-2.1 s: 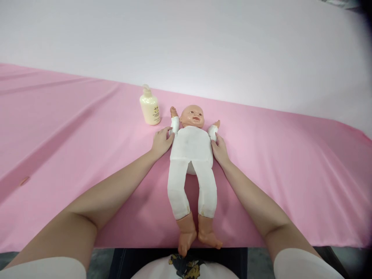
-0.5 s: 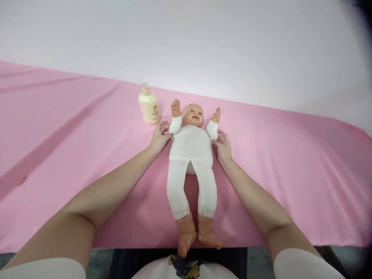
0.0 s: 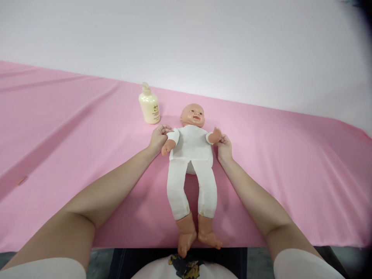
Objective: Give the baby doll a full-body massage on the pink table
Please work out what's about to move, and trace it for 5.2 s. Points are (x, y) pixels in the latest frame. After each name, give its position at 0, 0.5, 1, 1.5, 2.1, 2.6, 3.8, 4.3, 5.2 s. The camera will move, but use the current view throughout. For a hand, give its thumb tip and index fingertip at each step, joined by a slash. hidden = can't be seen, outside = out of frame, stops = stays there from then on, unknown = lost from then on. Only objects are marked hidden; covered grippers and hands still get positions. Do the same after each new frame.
left hand: (169, 137)/(170, 129) (172, 135)/(170, 127) (172, 130)/(166, 127) (173, 132)/(172, 126) (172, 136)/(172, 125) (174, 136)/(174, 128) stops
right hand: (214, 141)/(217, 138) (216, 138)/(216, 136) (213, 138)/(215, 134) (211, 140)/(212, 131) (212, 140)/(213, 133) (213, 138)/(215, 138) (213, 138)/(213, 132) (212, 140)/(215, 134) (212, 140)/(213, 137)

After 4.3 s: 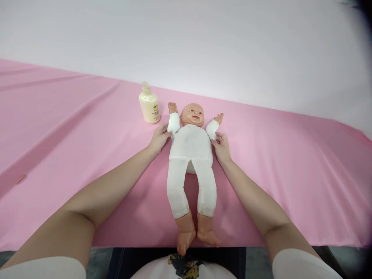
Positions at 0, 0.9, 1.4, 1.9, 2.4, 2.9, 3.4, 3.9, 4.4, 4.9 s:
left hand: (173, 133)/(172, 125) (175, 133)/(173, 127) (176, 131)/(171, 123) (174, 131)/(171, 122) (175, 134)/(175, 123) (175, 135)/(172, 122) (173, 136)/(171, 123) (178, 136)/(172, 134) (175, 131)/(168, 125) (174, 132)/(170, 126)
right hand: (211, 140)/(215, 134) (212, 140)/(213, 137) (212, 137)/(213, 133) (208, 138)/(214, 126) (209, 138)/(213, 129) (214, 135)/(214, 130) (214, 141)/(217, 129) (215, 142)/(218, 140) (215, 136)/(218, 133) (216, 136)/(218, 135)

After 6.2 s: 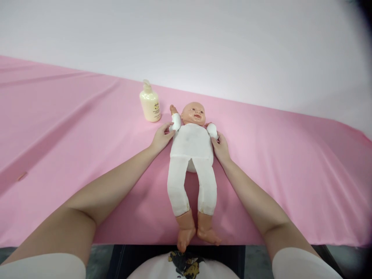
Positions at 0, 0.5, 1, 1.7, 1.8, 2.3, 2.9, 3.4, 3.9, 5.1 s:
left hand: (175, 132)/(175, 125) (175, 133)/(172, 127) (172, 136)/(168, 134) (175, 134)/(173, 129) (176, 132)/(173, 128) (175, 130)/(169, 124) (172, 129)/(174, 127) (177, 131)/(174, 127) (176, 131)/(174, 126) (175, 136)/(172, 134)
right hand: (211, 137)/(213, 132) (213, 139)/(217, 134) (215, 140)/(219, 140) (214, 137)/(217, 134) (215, 136)/(219, 134) (213, 137)/(219, 131) (212, 137)/(214, 129) (212, 137)/(213, 129) (213, 135)/(215, 128) (214, 140)/(220, 142)

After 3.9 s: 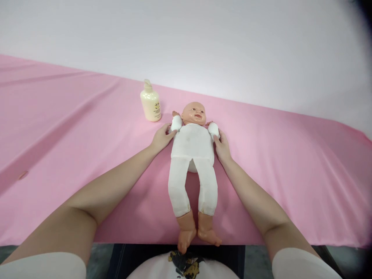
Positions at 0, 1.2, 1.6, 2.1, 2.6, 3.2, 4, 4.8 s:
left hand: (177, 131)/(175, 126) (176, 136)/(172, 134) (175, 137)/(173, 135) (172, 137)/(174, 133) (174, 136)/(176, 129) (178, 131)/(171, 124) (179, 132)/(174, 124) (177, 133)/(173, 120)
right hand: (214, 135)/(215, 128) (215, 140)/(221, 142) (216, 144)/(218, 144) (214, 145)/(217, 142) (216, 142)/(215, 136) (216, 135)/(219, 132) (215, 134)/(217, 125) (211, 138)/(216, 126)

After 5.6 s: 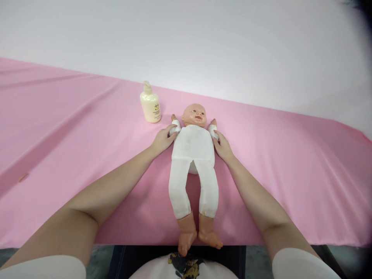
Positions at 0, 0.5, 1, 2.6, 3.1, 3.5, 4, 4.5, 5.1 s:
left hand: (176, 133)/(177, 128) (175, 129)/(171, 120) (174, 139)/(168, 138) (176, 132)/(171, 130) (178, 136)/(173, 125) (178, 134)/(174, 126) (177, 132)/(176, 127) (176, 132)/(175, 134) (177, 133)/(178, 129)
right hand: (213, 137)/(212, 131) (216, 138)/(222, 126) (216, 145)/(214, 138) unknown

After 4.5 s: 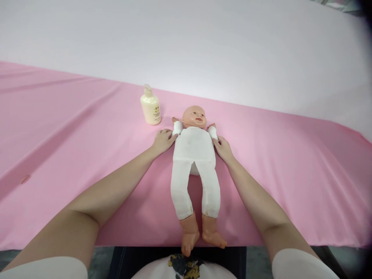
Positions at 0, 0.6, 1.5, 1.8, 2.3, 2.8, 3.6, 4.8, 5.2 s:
left hand: (177, 134)/(175, 136) (178, 135)/(178, 131) (177, 139)/(171, 136) (178, 134)/(174, 132) (178, 130)/(173, 134) (177, 130)/(173, 134) (177, 130)/(172, 136) (158, 127)/(155, 121) (153, 125)/(152, 121)
right hand: (213, 138)/(211, 140) (214, 138)/(215, 130) (215, 144)/(213, 138) (216, 137)/(215, 134) (215, 135)/(215, 133) (215, 133)/(217, 139) (215, 133)/(214, 142) (234, 144)/(230, 145) (226, 169)/(222, 168)

